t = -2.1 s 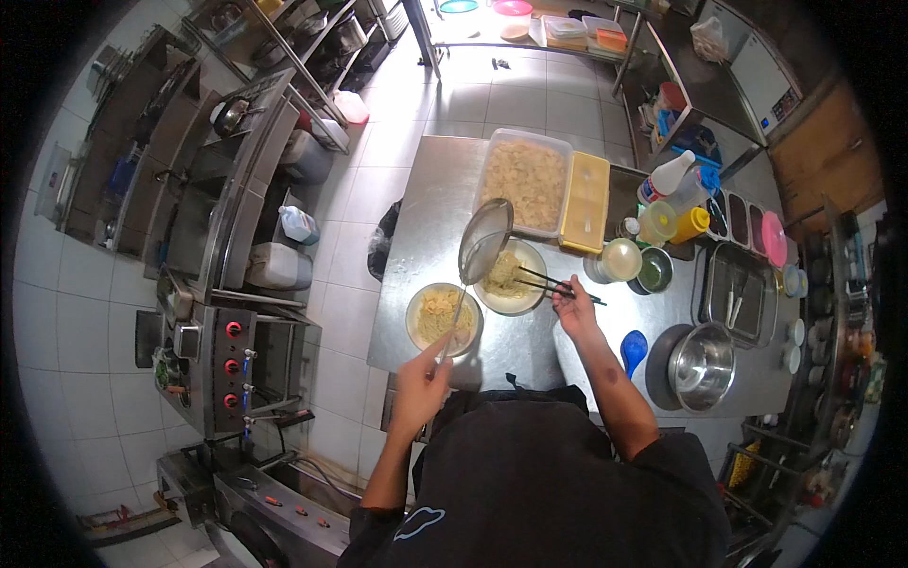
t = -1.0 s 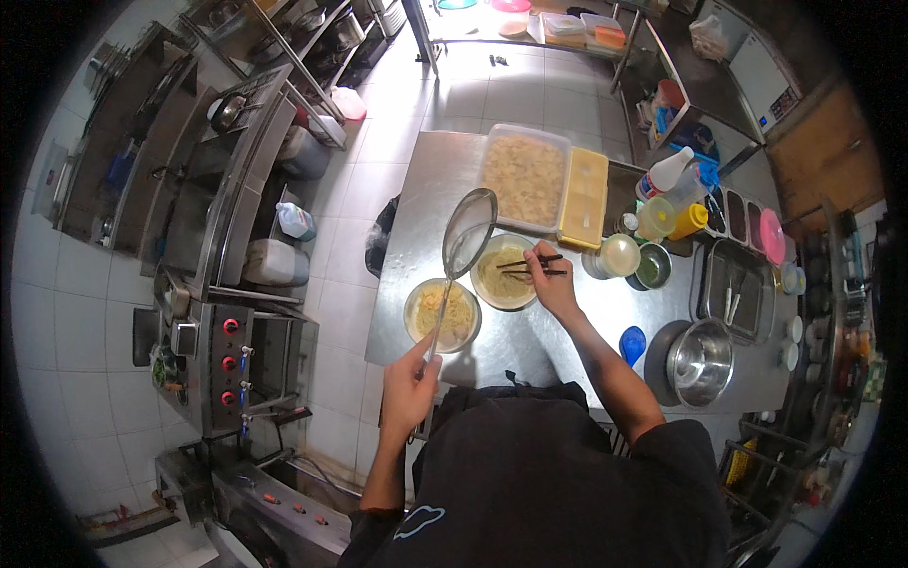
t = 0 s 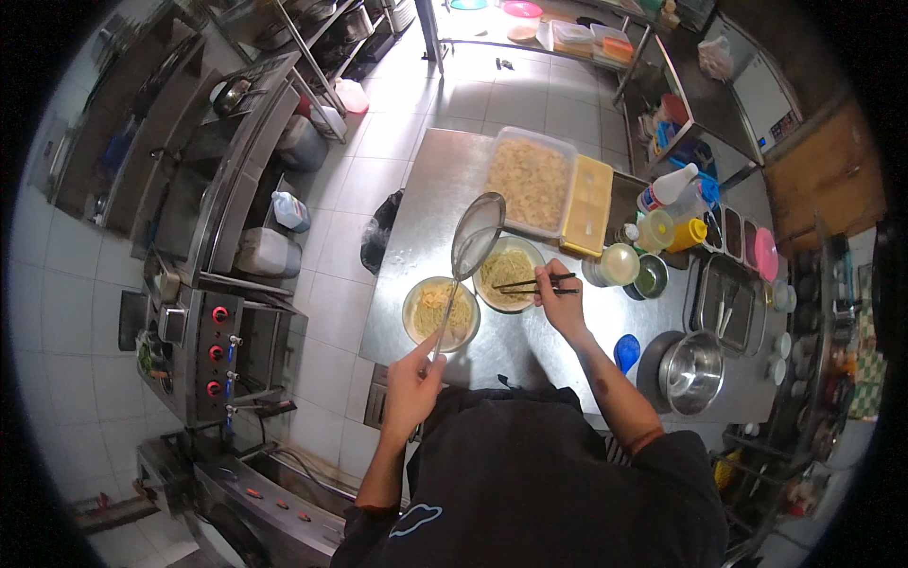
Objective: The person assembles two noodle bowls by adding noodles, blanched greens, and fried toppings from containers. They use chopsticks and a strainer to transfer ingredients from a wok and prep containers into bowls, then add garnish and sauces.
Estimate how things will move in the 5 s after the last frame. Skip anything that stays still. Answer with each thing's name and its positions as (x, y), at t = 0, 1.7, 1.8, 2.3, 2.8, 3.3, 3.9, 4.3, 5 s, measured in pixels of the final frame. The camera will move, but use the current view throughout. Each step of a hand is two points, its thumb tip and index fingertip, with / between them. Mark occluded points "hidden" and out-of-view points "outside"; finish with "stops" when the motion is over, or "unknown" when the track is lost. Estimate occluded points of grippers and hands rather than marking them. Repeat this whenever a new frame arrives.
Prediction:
metal mesh strainer with long handle: (477, 239) (464, 236) (470, 234) (287, 363) (253, 504) (242, 560) (234, 565) (211, 551) outside
pair of black chopsticks: (536, 285) (551, 279) (551, 284) (464, 323) (278, 441) (256, 460) (253, 452) (246, 453) (257, 439)
left hand: (441, 360)/(438, 330) (421, 349)/(421, 323) (426, 348)/(427, 322) (353, 445)/(345, 422) (310, 527)/(303, 518) outside (249, 566)/outside (224, 553)/(228, 555) outside
right hand: (539, 268)/(542, 282) (556, 266)/(555, 279) (555, 271)/(554, 284) (468, 297)/(470, 310) (275, 444)/(282, 442) (256, 461)/(256, 460) (252, 449)/(248, 455) (242, 447)/(239, 456) (257, 449)/(250, 440)

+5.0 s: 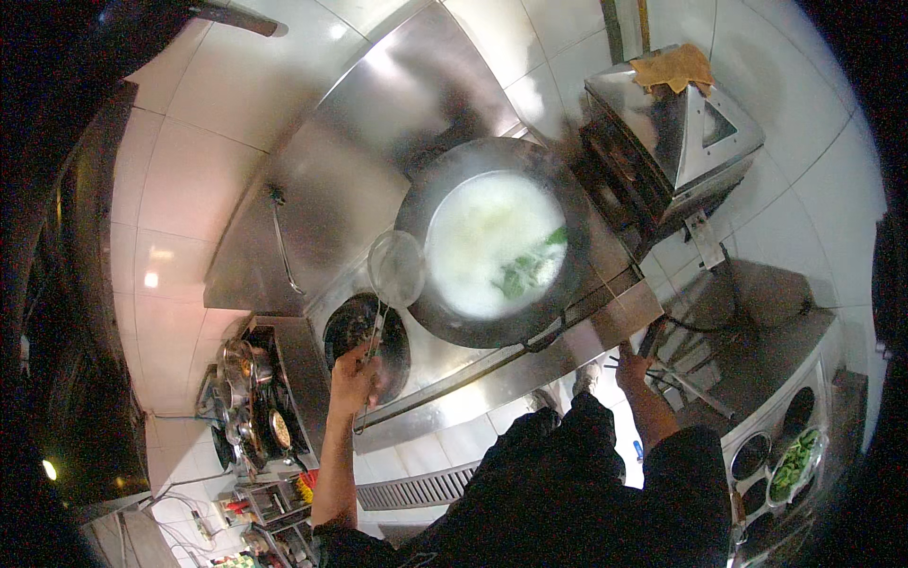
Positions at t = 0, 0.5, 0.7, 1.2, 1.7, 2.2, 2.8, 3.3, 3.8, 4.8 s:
metal mesh strainer with long handle: (396, 270) (444, 278) (503, 281) (523, 239) (512, 221) (499, 225) (480, 243) (508, 217) (482, 265) (449, 227)
pair of black chopsticks: (619, 364) (619, 382) (631, 390) (642, 364) (656, 350) (648, 346) (650, 354) stops
bunch of blanched leafy greens: (525, 270) (525, 270) (525, 270) (530, 238) (517, 219) (496, 226) (480, 242) (504, 216) (482, 267) (446, 228)
left hand: (377, 363)/(378, 344) (411, 339)/(417, 329) (448, 335)/(454, 336) (482, 309)/(484, 312) (495, 292)/(500, 295) (488, 294)/(489, 296) (464, 311)/(462, 312) (488, 296)/(488, 302) (454, 331)/(453, 334) (428, 326)/(439, 316)
right hand: (609, 353)/(628, 336) (613, 392)/(617, 394) (618, 390)/(626, 395) (632, 363)/(635, 379) (649, 352)/(655, 351) (641, 349)/(646, 350) (644, 353)/(645, 361) (653, 349)/(654, 350) (647, 351)/(651, 356) (644, 355)/(648, 360)

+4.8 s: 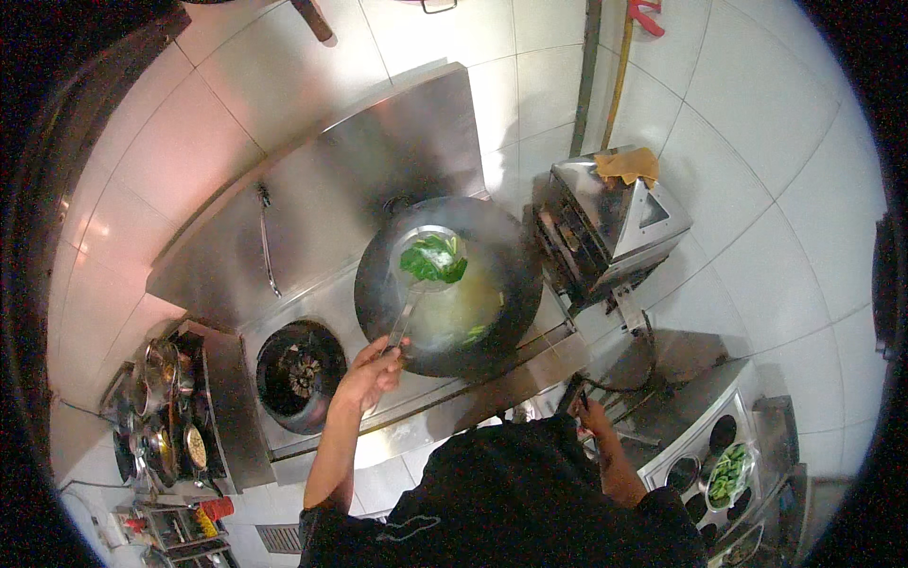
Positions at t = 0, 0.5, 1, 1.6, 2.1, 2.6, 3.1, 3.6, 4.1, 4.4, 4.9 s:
metal mesh strainer with long handle: (430, 261) (389, 309) (408, 324) (465, 303) (471, 249) (444, 270) (433, 317) (407, 297) (432, 268) (442, 258) (433, 298)
bunch of blanched leafy greens: (433, 260) (391, 308) (410, 323) (466, 302) (472, 249) (446, 270) (433, 315) (410, 298) (431, 271) (444, 258) (437, 299)
left hand: (397, 347)/(406, 340) (358, 421)/(365, 428) (373, 397)/(370, 402) (436, 366)/(434, 373) (450, 318)/(448, 326) (401, 354)/(405, 361) (418, 381)/(421, 387) (415, 349)/(413, 363) (431, 325)/(429, 329) (431, 322)/(432, 324) (406, 367)/(402, 371)

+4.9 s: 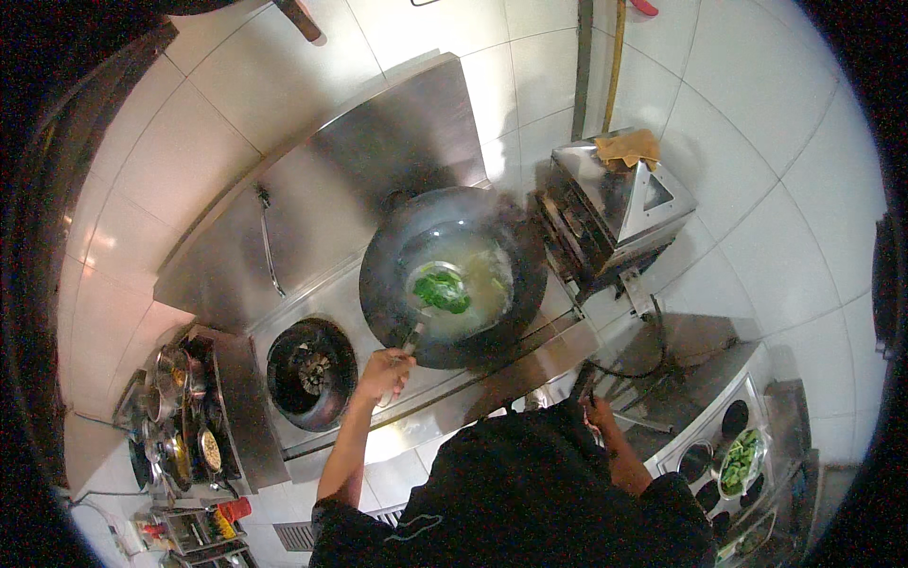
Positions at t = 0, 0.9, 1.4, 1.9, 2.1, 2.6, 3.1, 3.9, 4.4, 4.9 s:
metal mesh strainer with long handle: (437, 290) (453, 236) (393, 231) (399, 225) (417, 257) (417, 236) (403, 223) (418, 276) (408, 327) (325, 537)
pair of black chopsticks: (593, 402) (598, 399) (606, 389) (616, 408) (611, 414) (600, 441) (606, 421) (588, 406) (570, 388) (476, 403)
bunch of blanched leafy greens: (441, 291) (457, 236) (397, 228) (403, 220) (421, 256) (422, 232) (407, 219) (419, 273) (409, 321) (323, 536)
left hand: (413, 361)/(410, 365) (415, 345)/(419, 348) (398, 339)/(399, 347) (405, 359)/(410, 361) (426, 352)/(434, 358) (427, 361)/(434, 364) (422, 365)/(431, 364) (459, 370)/(464, 369) (446, 416)/(458, 416) (403, 565)/(411, 560)
right hand: (582, 396)/(582, 403) (586, 395)/(589, 400) (594, 386)/(601, 390) (605, 401)/(604, 414) (597, 411)/(596, 417) (592, 430)/(588, 435) (592, 412)/(592, 420) (582, 398)/(577, 404) (564, 379)/(564, 385) (461, 398)/(474, 401)

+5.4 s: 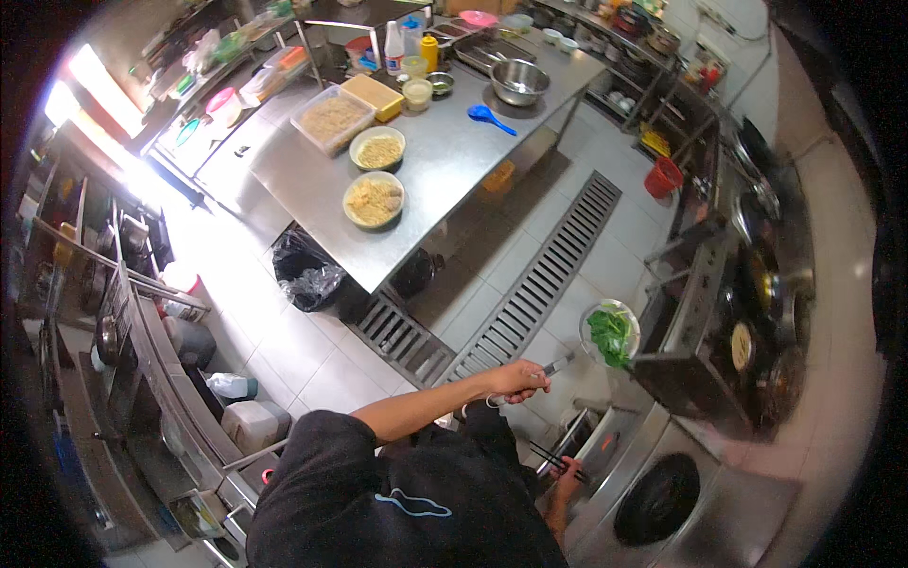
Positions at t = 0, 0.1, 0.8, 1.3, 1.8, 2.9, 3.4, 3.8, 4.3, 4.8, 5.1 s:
metal mesh strainer with long handle: (607, 334) (609, 308) (412, 140) (378, 141) (369, 149) (369, 147) (368, 142) (369, 140) (370, 139) (368, 139) (363, 143)
pair of black chopsticks: (559, 463) (575, 446) (547, 153) (420, 124) (408, 125) (394, 117) (411, 115) (414, 121) stops
bunch of blanched leafy greens: (610, 335) (612, 310) (414, 138) (377, 139) (368, 149) stops
left hand: (551, 382)/(543, 393) (545, 358)/(541, 371) (419, 225)/(426, 239) (406, 204)/(411, 214) (415, 200)/(422, 209) (398, 205)/(401, 215) (392, 198)/(393, 210) stops
right hand: (579, 457)/(564, 459) (596, 441)/(580, 441) (573, 142)/(558, 149) (421, 112)/(417, 121) (405, 117)/(410, 124) (395, 109)/(401, 116) (407, 109)/(413, 117) (410, 114)/(416, 122) (413, 119)/(418, 123) (409, 115)/(415, 119) (416, 114)/(424, 120)

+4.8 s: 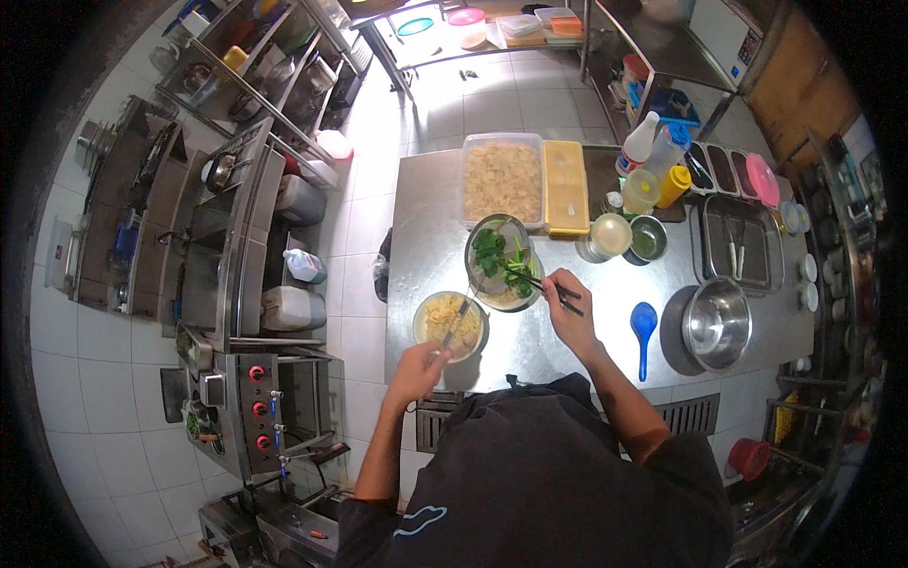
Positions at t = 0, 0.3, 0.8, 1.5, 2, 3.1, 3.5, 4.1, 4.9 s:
metal mesh strainer with long handle: (497, 256) (488, 255) (478, 260) (480, 269) (477, 270) (430, 284) (405, 326) (420, 336) (411, 332)
pair of black chopsticks: (548, 290) (556, 294) (562, 286) (562, 290) (560, 292) (556, 290) (462, 304) (468, 317) (474, 313)
bunch of blanched leafy greens: (498, 257) (492, 258) (478, 260) (477, 267) (472, 268) (427, 283) (400, 326) (417, 337) (416, 335)
left hand: (449, 353)/(448, 356) (447, 353)/(446, 355) (443, 362)/(445, 364) (445, 369)/(445, 373) (443, 371)/(445, 375) (419, 400)/(426, 405) (415, 434)/(424, 437) (430, 438)/(438, 444) (422, 435)/(428, 443)
right hand: (548, 282)/(551, 289) (557, 286)/(561, 296) (564, 275)/(563, 288) (563, 279)/(562, 292) (563, 281)/(564, 294) (566, 275)/(563, 285) (467, 290)/(467, 299) (465, 303)/(470, 312) (474, 298)/(476, 307)

